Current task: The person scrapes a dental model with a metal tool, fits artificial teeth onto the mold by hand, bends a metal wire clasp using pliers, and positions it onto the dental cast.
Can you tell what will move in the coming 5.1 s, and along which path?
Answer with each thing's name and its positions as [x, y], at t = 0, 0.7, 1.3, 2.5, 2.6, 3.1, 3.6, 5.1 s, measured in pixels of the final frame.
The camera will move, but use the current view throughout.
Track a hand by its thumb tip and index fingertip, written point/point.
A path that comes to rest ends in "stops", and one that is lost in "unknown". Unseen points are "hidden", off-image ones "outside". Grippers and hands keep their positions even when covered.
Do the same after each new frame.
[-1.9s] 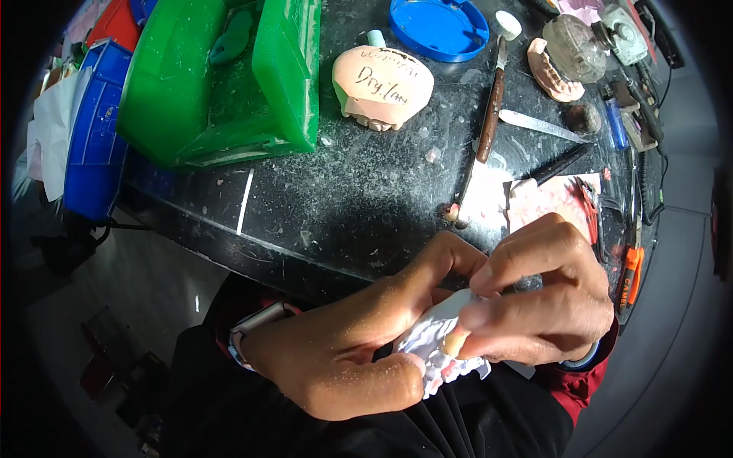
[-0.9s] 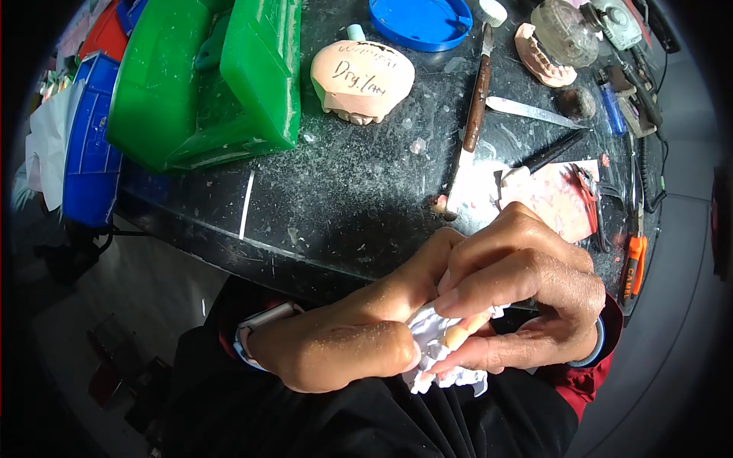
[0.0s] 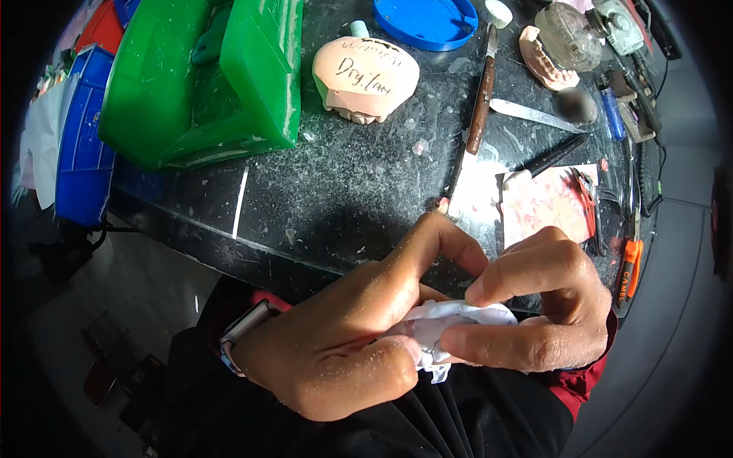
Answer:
white dental cast: [449, 326] [472, 302] [492, 303] [485, 296] [478, 300] [471, 288] [455, 259] [438, 255]
pink partial denture with teeth: hidden hidden hidden [492, 320] [495, 316] [490, 303] [477, 278] [460, 274]
bent metal wire clasp: hidden [471, 324] [478, 328] [473, 317] [468, 313] [463, 297] hidden hidden
left hand: [406, 376]/[462, 266] [445, 348]/[432, 296] [446, 349]/[450, 320] [453, 347]/[443, 287] [439, 346]/[428, 276] [427, 324]/[417, 258] [433, 305]/[443, 252] [441, 288]/[426, 233]
right hand: [443, 360]/[446, 353] [466, 350]/[495, 314] [474, 351]/[505, 325] [463, 345]/[524, 293] [465, 344]/[525, 287] [466, 327]/[520, 301] [467, 293]/[512, 271] [474, 276]/[494, 251]

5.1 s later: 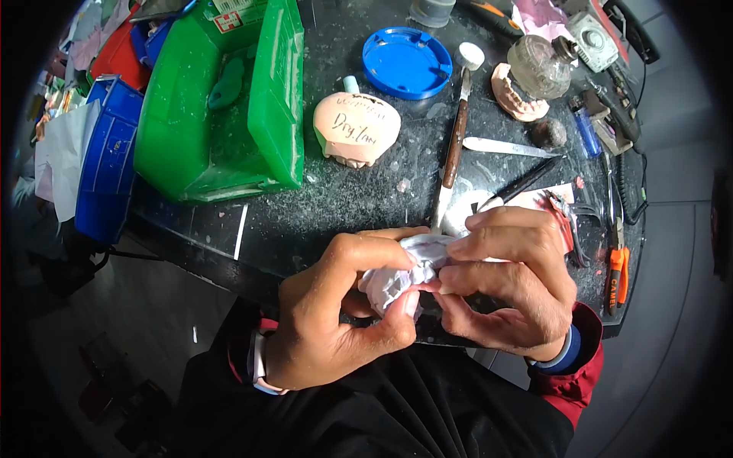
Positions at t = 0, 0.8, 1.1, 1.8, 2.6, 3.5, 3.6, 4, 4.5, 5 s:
white dental cast: [407, 269] [401, 240] [414, 232] [405, 220] [444, 177] [499, 189] stops
bent metal wire clasp: hidden hidden hidden hidden [488, 239] [565, 325] [575, 337] [609, 387] [669, 334] [622, 351]
small dark-handled steel cutting pliers: hidden hidden hidden hidden hidden [577, 209] [577, 209] [577, 209] [581, 205] [629, 283]
dark-handled steel bending pliers: [566, 219] [566, 219] [566, 219] [566, 219] [566, 219] [581, 208] [584, 207] [600, 193] [603, 179] [603, 179]
left hand: [418, 299]/[402, 256] [402, 283]/[388, 231] [415, 280]/[399, 223] [413, 267]/[405, 208] [429, 237]/[419, 192] [539, 374]/[574, 353] [526, 384]/[587, 357] [561, 435]/[598, 403] unknown
right hand: [446, 289]/[455, 266] [455, 248]/[452, 215] [476, 251]/[462, 215] [457, 234]/[444, 202] [497, 240]/[521, 212] [580, 241]/[592, 228] [586, 235]/[598, 229] [587, 222]/[602, 215] [583, 222]/[593, 220] [588, 339]/[577, 324]

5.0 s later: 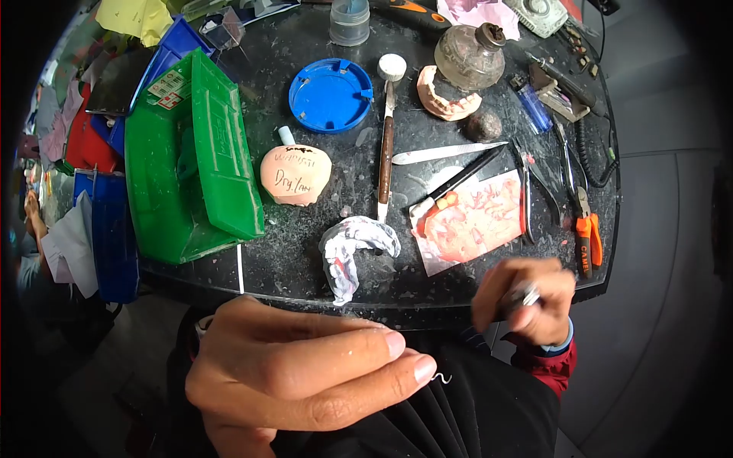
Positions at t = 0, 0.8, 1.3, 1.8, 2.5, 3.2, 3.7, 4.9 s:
pink partial denture with teeth: hidden [328, 396] [328, 385] [329, 374] hidden hidden hidden hidden
bent metal wire clasp: [441, 378] [439, 341] [385, 302] [448, 348] [455, 375] [462, 405] [454, 387] hidden
small dark-handled steel cutting pliers: [521, 300] [447, 257] stops
dark-handled steel bending pliers: [533, 183] [533, 183] [547, 195] [467, 310] [477, 367] [522, 336] [558, 380] [464, 383]
left hand: [383, 427]/[406, 429] [378, 349]/[384, 321] [353, 300]/[340, 278] [401, 355]/[388, 303] [445, 399]/[232, 225] [413, 398]/[398, 427] [408, 381]/[400, 399] [444, 428]/[430, 437]
right hand: [501, 336]/[506, 316] [523, 205]/[542, 204] [549, 201]/[554, 195] [430, 327]/[454, 283] [434, 375]/[471, 321] [474, 356]/[470, 304] [492, 392]/[509, 353] [410, 382]/[459, 348]

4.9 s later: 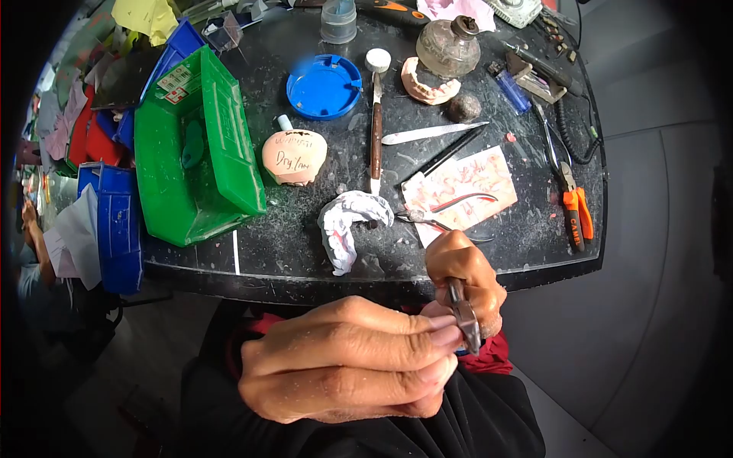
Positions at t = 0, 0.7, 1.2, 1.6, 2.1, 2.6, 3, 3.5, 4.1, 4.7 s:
bent metal wire clasp: hidden [448, 323] [434, 316] [421, 307] [417, 295] [404, 279] [418, 301] hidden hidden [468, 362]
dark-handled steel bending pliers: [463, 313] [461, 302] [453, 291] [435, 282] [432, 276] [420, 268] [431, 282] [440, 292] [440, 304] [452, 332]
left hand: [449, 369]/[436, 366] [429, 354]/[413, 348] [411, 327]/[407, 300] [385, 319]/[388, 309] [384, 307]/[383, 299] [376, 293]/[369, 289] [385, 309]/[382, 304] [399, 327]/[390, 325] [424, 333]/[423, 344] [441, 357]/[440, 371]
right hand: [411, 329]/[455, 298] [419, 305]/[443, 289] [397, 293]/[450, 284] [387, 303]/[425, 277] [387, 300]/[429, 278] [385, 289]/[421, 269] [390, 299]/[426, 278] [394, 298]/[443, 271] [398, 305]/[440, 271] [401, 324]/[448, 294]

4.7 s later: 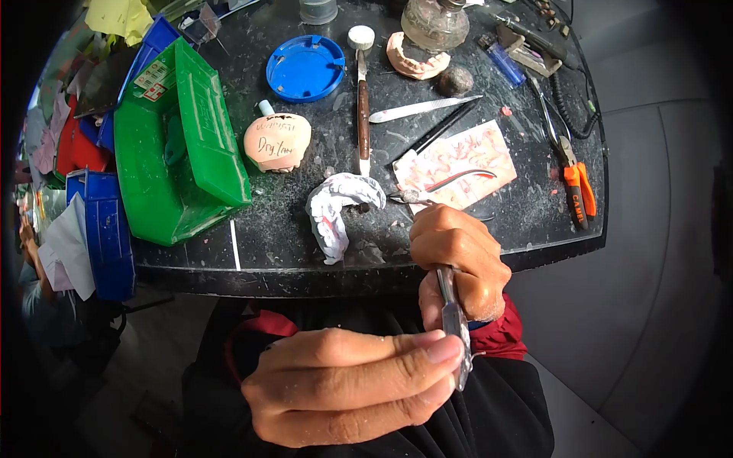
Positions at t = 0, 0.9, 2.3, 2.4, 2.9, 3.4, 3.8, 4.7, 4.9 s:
bent metal wire clasp: [473, 356] hidden [387, 294] [395, 291] [402, 306] [375, 287] [400, 249] hidden hidden
dark-handled steel bending pliers: [454, 324] [424, 300] [393, 275] [397, 269] [466, 223] [483, 166] [487, 155] stops
left hand: [443, 353]/[440, 371] [436, 337]/[448, 350] [376, 300]/[377, 308] [378, 303]/[373, 316] [378, 321]/[366, 316] [369, 292]/[354, 297] [384, 262]/[384, 259] [333, 292]/[340, 279] [357, 287]/[366, 276]
right hand: [398, 315]/[448, 280] [392, 323]/[405, 288] [373, 304]/[384, 278] [378, 292]/[384, 272] [448, 245]/[465, 236] [483, 193]/[500, 168] [392, 265]/[398, 233] [501, 251]/[504, 235] [496, 260]/[498, 245]

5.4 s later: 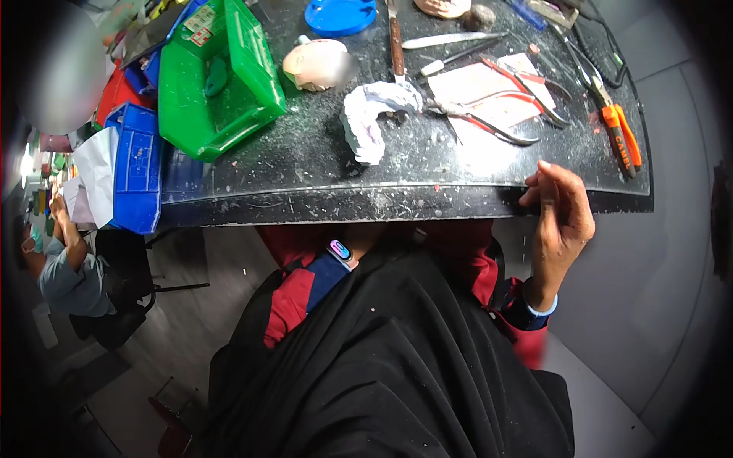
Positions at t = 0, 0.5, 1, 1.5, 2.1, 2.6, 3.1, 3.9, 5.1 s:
white dental cast: [370, 110] [370, 110] [370, 110] [384, 117] [422, 68] [416, 57] [414, 56] [422, 63] [428, 68]
bent metal wire clasp: hidden hidden [466, 99] hidden hidden hidden hidden hidden [423, 64]
left hand: [381, 224]/[384, 207] [339, 260]/[340, 245] [337, 159]/[327, 106] [376, 170]/[384, 68] [452, 122]/[427, 44] [446, 123]/[409, 47] [442, 119]/[407, 51] [453, 120]/[407, 76] [468, 108]/[397, 42]
right hand: [543, 180]/[541, 166] [533, 174]/[536, 156] [467, 118]/[507, 57] [441, 94]/[477, 28] [457, 98]/[477, 12] [448, 83]/outside [437, 79]/outside [419, 68]/outside [419, 46]/[434, 31]

